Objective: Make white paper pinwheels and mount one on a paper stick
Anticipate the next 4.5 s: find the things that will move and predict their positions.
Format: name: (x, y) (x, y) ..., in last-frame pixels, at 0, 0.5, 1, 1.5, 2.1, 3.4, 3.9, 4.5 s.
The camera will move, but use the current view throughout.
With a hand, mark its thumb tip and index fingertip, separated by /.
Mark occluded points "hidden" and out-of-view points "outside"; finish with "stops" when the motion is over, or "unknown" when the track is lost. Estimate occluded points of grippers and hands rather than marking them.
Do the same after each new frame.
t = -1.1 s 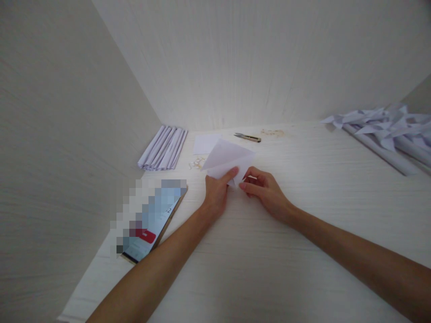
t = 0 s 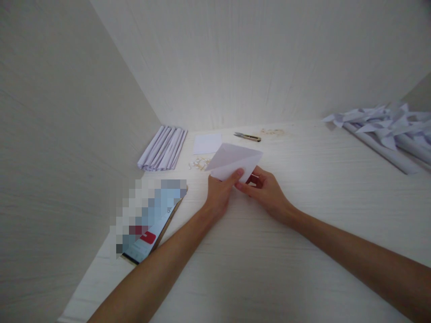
white paper pinwheel sheet: (234, 161) (240, 154) (240, 154) (233, 163) (230, 162) (226, 162) (226, 161) (236, 165)
left hand: (243, 169)/(237, 161) (228, 162)/(227, 167) (239, 169)/(236, 173) (239, 168)/(233, 157) (237, 167)/(231, 156) (230, 165)/(227, 160) (233, 166)/(230, 160) (241, 170)/(238, 165)
right hand: (236, 185)/(238, 180) (242, 178)/(243, 178) (254, 164)/(259, 168) (249, 167)/(254, 175) (240, 179)/(242, 182) (238, 184)/(241, 187) (242, 177)/(243, 180) (237, 184)/(241, 187)

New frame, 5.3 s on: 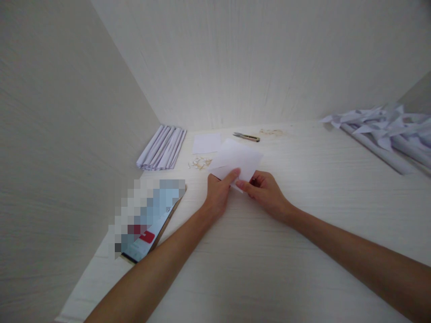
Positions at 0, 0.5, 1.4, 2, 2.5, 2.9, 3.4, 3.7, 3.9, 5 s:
left hand: (239, 169)/(237, 162) (240, 169)/(236, 160) (230, 163)/(225, 155) (231, 165)/(227, 156) (234, 167)/(232, 161) (238, 170)/(237, 170) (240, 172)/(239, 173) (243, 175)/(242, 174) (244, 176)/(243, 175) (239, 171)/(239, 169)
right hand: (235, 182)/(242, 188) (236, 179)/(235, 179) (246, 177)/(251, 160) (242, 180)/(237, 177) (247, 168)/(248, 169) (244, 173)/(245, 175) (244, 173)/(246, 177) (245, 174)/(248, 178) (246, 173)/(249, 178) (243, 176)/(252, 159)

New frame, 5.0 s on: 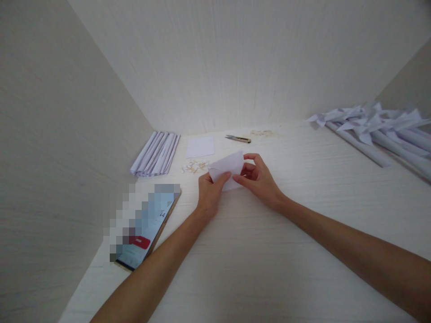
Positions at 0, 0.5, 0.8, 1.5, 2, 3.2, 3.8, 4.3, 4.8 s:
left hand: (231, 172)/(230, 170) (233, 175)/(231, 172) (225, 170)/(222, 163) (225, 170)/(223, 164) (229, 171)/(229, 170) (231, 172)/(230, 170) (232, 173)/(231, 171) (233, 173)/(232, 171) (231, 173)/(235, 171)
right hand: (234, 177)/(242, 160) (236, 175)/(244, 161) (241, 177)/(247, 162) (232, 176)/(232, 178) (233, 173)/(236, 177) (233, 172)/(241, 178) (234, 172)/(241, 178) (236, 172)/(245, 173) (238, 173)/(251, 160)

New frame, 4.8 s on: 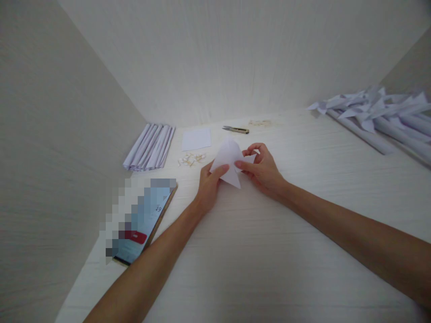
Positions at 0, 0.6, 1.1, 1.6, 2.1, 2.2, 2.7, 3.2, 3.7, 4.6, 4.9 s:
white paper pinwheel sheet: (230, 163) (232, 178) (232, 178) (222, 164) (221, 166) (220, 166) (224, 165) (227, 166) stops
left hand: (228, 164)/(233, 163) (235, 178)/(234, 175) (233, 179)/(233, 175) (225, 162)/(221, 160) (222, 163)/(218, 161) (222, 164)/(219, 162) (226, 165)/(225, 166) (230, 168)/(228, 171) (231, 168)/(229, 172) stops
right hand: (236, 164)/(250, 151) (237, 179)/(239, 153) (237, 178)/(238, 147) (245, 170)/(237, 172) (233, 176)/(228, 182) (232, 177)/(226, 183) (232, 167)/(233, 173) (234, 166)/(235, 174) stops

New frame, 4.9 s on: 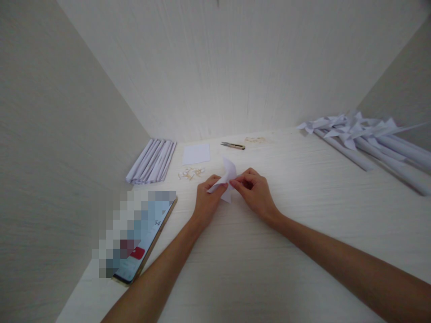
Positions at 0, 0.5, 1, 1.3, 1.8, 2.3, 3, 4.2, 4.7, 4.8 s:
white paper pinwheel sheet: (226, 179) (226, 180) (226, 179) (228, 180) (228, 191) (229, 194) (228, 194) (220, 181) stops
left hand: (228, 184)/(229, 186) (229, 184)/(230, 187) (227, 182)/(228, 182) (228, 183)/(230, 186) (226, 189)/(225, 193) (225, 195)/(227, 195) (226, 195)/(225, 197) (220, 184)/(220, 183) (223, 185)/(223, 183) (223, 185)/(223, 183)
right hand: (230, 181)/(233, 187) (231, 181)/(232, 187) (230, 181)/(242, 169) (230, 181)/(242, 169) (232, 191)/(236, 171) (233, 195)/(234, 174) (232, 194)/(234, 173) (227, 186)/(227, 189) (227, 183)/(230, 189) (227, 183)/(231, 189)

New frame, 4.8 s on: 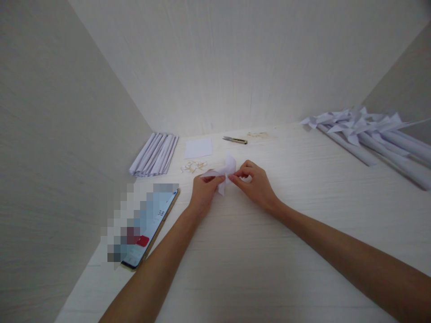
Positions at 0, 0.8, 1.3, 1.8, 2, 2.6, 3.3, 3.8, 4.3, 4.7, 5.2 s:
white paper pinwheel sheet: (225, 173) (225, 172) (226, 172) (225, 172) (226, 172) (226, 171) (229, 172) (229, 171) (229, 171) (235, 176) (247, 223)
left hand: (226, 177)/(225, 175) (225, 178)/(225, 176) (226, 178)/(225, 175) (226, 178)/(225, 177) (227, 178)/(225, 177) (226, 177)/(226, 177) (228, 178)/(230, 178) (229, 177)/(230, 177) (225, 176)/(227, 176) (230, 181)/(232, 178) (237, 226)/(245, 219)
right hand: (230, 176)/(233, 181) (230, 176)/(234, 183) (230, 177)/(233, 182) (230, 177)/(233, 183) (231, 177)/(234, 183) (231, 176)/(235, 181) (231, 177)/(242, 166) (231, 177)/(242, 165) (244, 163)/(246, 166) (252, 159)/(252, 164) (226, 171)/(230, 173)

